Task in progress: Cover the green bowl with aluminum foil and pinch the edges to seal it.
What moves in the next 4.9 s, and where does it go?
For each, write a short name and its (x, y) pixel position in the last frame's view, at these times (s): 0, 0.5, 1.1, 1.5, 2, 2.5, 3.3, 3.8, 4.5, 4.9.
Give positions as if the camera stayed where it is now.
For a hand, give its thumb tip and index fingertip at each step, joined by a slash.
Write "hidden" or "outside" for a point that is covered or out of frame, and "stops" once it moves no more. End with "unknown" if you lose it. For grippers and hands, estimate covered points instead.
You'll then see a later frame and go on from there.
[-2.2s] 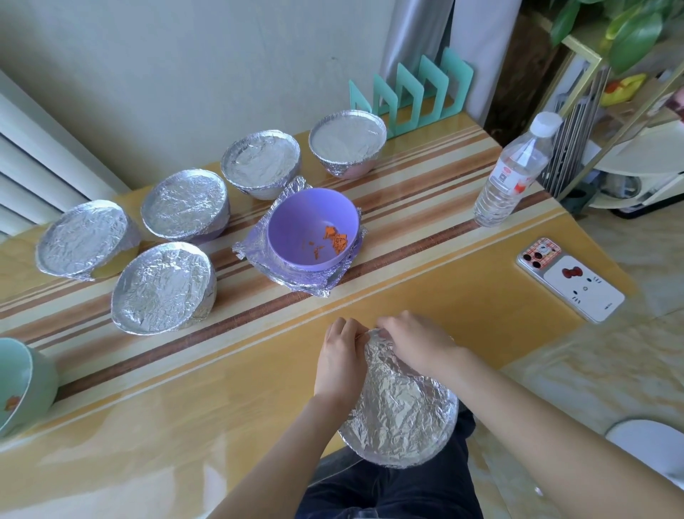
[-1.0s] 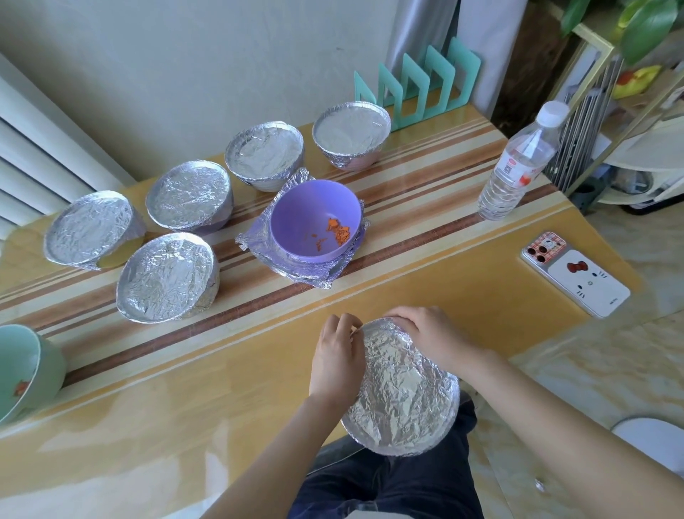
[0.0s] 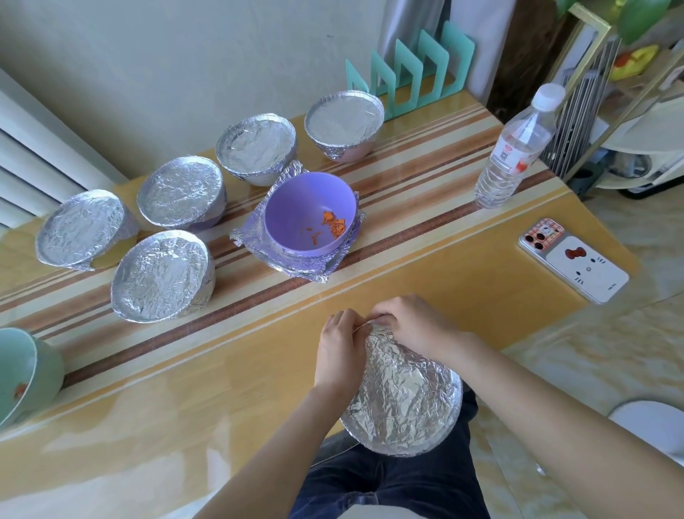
left hand: (365, 325)/(362, 329) (364, 326)/(364, 330) (365, 326)/(364, 332) (365, 329)/(365, 335) (350, 335)/(348, 341) (394, 319)/(398, 311) (384, 318)/(386, 314) (373, 317)/(375, 318) (362, 326)/(371, 319) (354, 333)/(366, 321)
right hand: (374, 316)/(365, 317) (378, 316)/(372, 327) (392, 321)/(392, 330) (391, 320)/(392, 328) (398, 322)/(391, 297) (403, 320)/(397, 314) (392, 320)/(388, 314) (394, 317)/(381, 312) (401, 320)/(375, 307) (399, 319)/(369, 310)

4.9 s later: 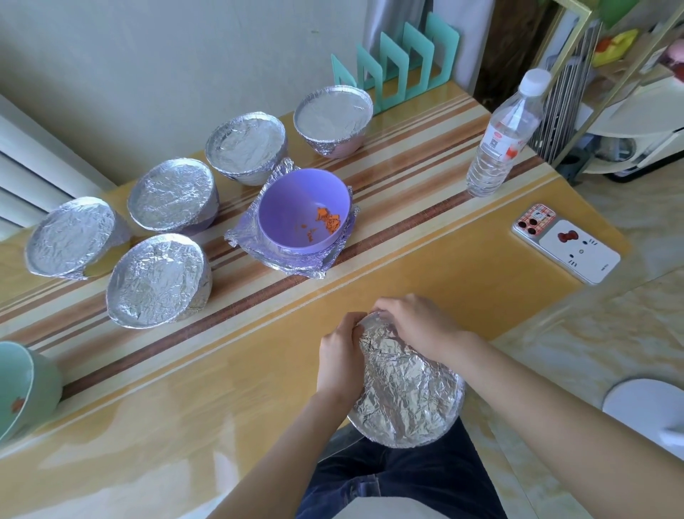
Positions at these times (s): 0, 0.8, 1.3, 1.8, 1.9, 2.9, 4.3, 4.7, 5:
foil-covered green bowl: (405, 381) (404, 367) (401, 347) (402, 334) (402, 334) (414, 337) (426, 319) (424, 317) (423, 311)
left hand: (354, 327)/(366, 314) (356, 313)/(361, 287) (343, 320)/(353, 290) (354, 293)/(359, 283) (355, 289)/(366, 282) (372, 290)/(378, 282) (383, 270)/(387, 269) (381, 265)/(386, 258) (376, 267)/(380, 270)
right hand: (398, 310)/(369, 303) (401, 304)/(381, 296) (397, 288)/(384, 279) (407, 276)/(395, 268) (407, 276)/(394, 270) (409, 279)/(388, 273) (415, 262)/(387, 256) (402, 258)/(388, 261) (398, 253)/(392, 258)

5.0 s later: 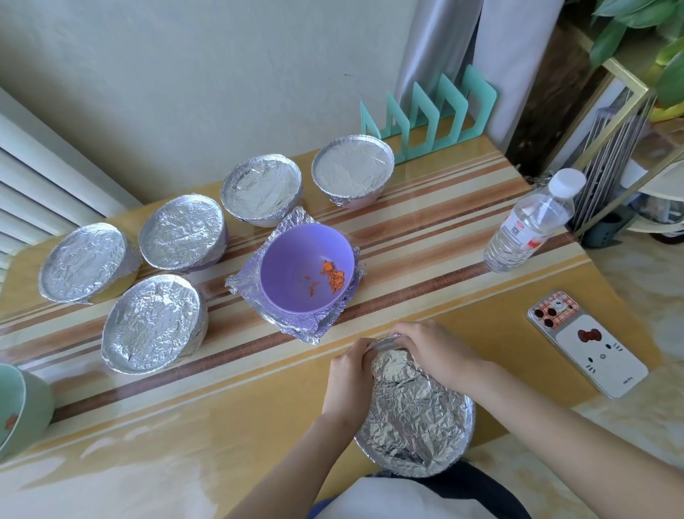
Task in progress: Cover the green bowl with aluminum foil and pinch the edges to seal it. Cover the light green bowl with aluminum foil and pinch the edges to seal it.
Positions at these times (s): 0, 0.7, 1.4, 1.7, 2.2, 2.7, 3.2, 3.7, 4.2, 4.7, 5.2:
foil-covered green bowl: (413, 407) (404, 395) (388, 375) (386, 368) (391, 322) (404, 256) (410, 243) (411, 240) (416, 233) stops
purple bowl: (307, 268) (307, 268) (307, 268) (307, 268) (307, 268) (307, 268) (307, 268) (307, 268) (307, 268) (320, 240) (340, 210)
aluminum foil sheet: (283, 310) (283, 310) (283, 310) (283, 310) (283, 310) (283, 310) (283, 310) (283, 310) (283, 310) (278, 289) (273, 268)
left hand: (370, 347)/(375, 350) (362, 339)/(367, 343) (340, 331)/(340, 347) (339, 326)/(344, 338) (338, 288)/(348, 297) (347, 233)/(356, 240) (321, 304)/(320, 299) (321, 303)/(323, 289) (285, 333)/(281, 311) (291, 321)/(293, 314) (256, 291)/(257, 300)
right hand: (396, 335)/(389, 336) (397, 324)/(384, 320) (412, 315)/(403, 311) (419, 319)/(413, 308) (441, 288)/(448, 268) (450, 272)/(442, 283) (446, 258)/(439, 257) (449, 257)/(442, 273) (339, 279)/(340, 294) (356, 270)/(343, 276) (372, 257)/(353, 264)

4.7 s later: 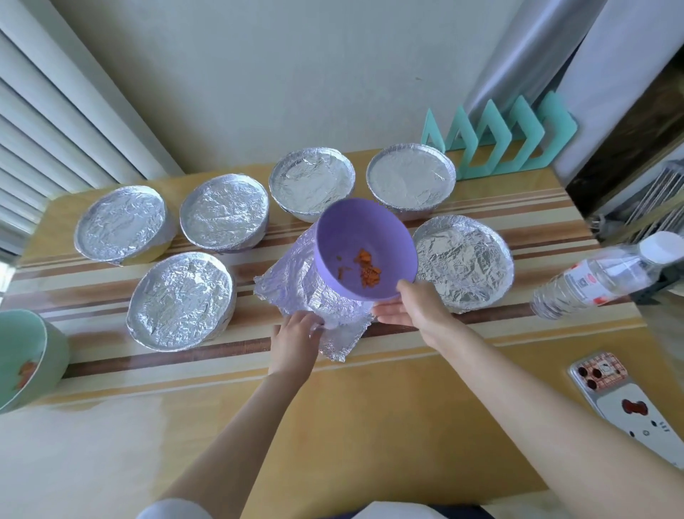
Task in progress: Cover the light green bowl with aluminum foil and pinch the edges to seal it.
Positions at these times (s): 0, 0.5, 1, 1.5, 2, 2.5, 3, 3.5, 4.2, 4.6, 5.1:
purple bowl: (366, 249) (396, 224) (381, 250) (355, 224) (342, 280) (356, 272) stops
light green bowl: (21, 358) (21, 358) (21, 358) (21, 358) (21, 358) (21, 358) (21, 358) (21, 358) (57, 401) (99, 456) (55, 495)
aluminum foil sheet: (313, 291) (319, 277) (283, 268) (292, 310) (202, 294) (161, 394) outside outside outside outside outside
left hand: (319, 325)/(320, 318) (293, 290)/(293, 300) (253, 281)/(259, 294) (273, 304)/(280, 318) (214, 288)/(226, 304) (273, 357)/(281, 350) (152, 459)/(168, 449) (28, 423)/(23, 386) (47, 467)/(66, 442) (100, 517)/(122, 494) outside
right hand: (400, 289)/(385, 292) (422, 280)/(402, 284) (420, 294)/(399, 299) (386, 276)/(366, 279) (378, 305)/(368, 311) (311, 273)/(304, 307) (188, 383)/(193, 347) (167, 374)/(164, 357) (155, 337)/(144, 322) (34, 353)/(24, 338) (8, 396)/outside

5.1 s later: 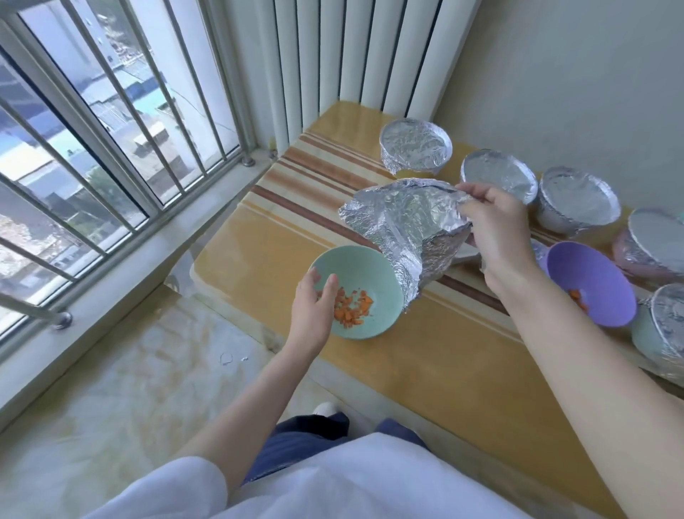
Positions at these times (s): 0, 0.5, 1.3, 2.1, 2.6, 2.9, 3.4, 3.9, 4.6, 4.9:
light green bowl: (356, 291) (375, 316) stops
aluminum foil sheet: (408, 225) (366, 260) (358, 283) (363, 300) (363, 293) (371, 293) (368, 298) (381, 314) stops
left hand: (332, 273)/(318, 262) (317, 253)/(304, 272) (304, 270)/(293, 283) (307, 276)/(303, 297) (328, 263)/(315, 262) (324, 246)/(308, 267) (319, 256)/(314, 276) (335, 267)/(328, 287) (368, 285)/(373, 279) (382, 310)/(387, 290)
right hand: (459, 208)/(450, 188) (421, 260)/(418, 253) (412, 280)/(410, 293) (421, 291)/(419, 300) (416, 279)/(422, 271) (429, 260)/(424, 275) (415, 267)/(421, 290) (437, 281)/(437, 308) (440, 292)/(430, 303) (454, 288)/(453, 293)

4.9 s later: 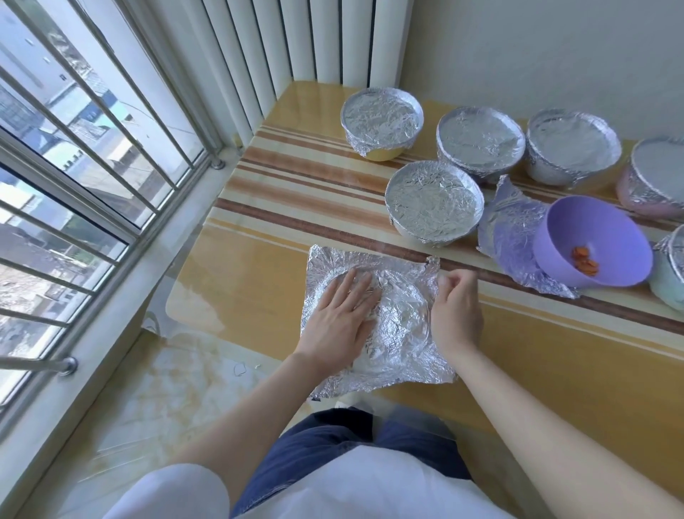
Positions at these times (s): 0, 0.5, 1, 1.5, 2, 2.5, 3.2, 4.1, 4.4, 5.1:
light green bowl: hidden hidden (371, 324) (371, 324) (371, 324) (371, 324) (372, 320) (474, 335) (485, 338) (480, 343)
aluminum foil sheet: (377, 319) (372, 320) (370, 327) (369, 329) (372, 323) (370, 324) (371, 319) (474, 335) (484, 338) (478, 343)
left hand: (374, 317)/(377, 291) (364, 300)/(360, 269) (342, 271)/(355, 263) (346, 315)/(352, 310) (342, 351)/(334, 355) (344, 351)/(345, 310) (322, 301)/(327, 282) (440, 312)/(432, 291) (450, 299)/(435, 269) (454, 284)/(461, 276)
right hand: (449, 277)/(449, 281) (386, 285)/(380, 255) (392, 278)/(381, 261) (377, 337)/(370, 291) (416, 357)/(374, 314) (390, 352)/(392, 300) (413, 303)/(414, 280) (519, 322)/(521, 305) (536, 313)/(533, 289) (496, 284)/(476, 270)

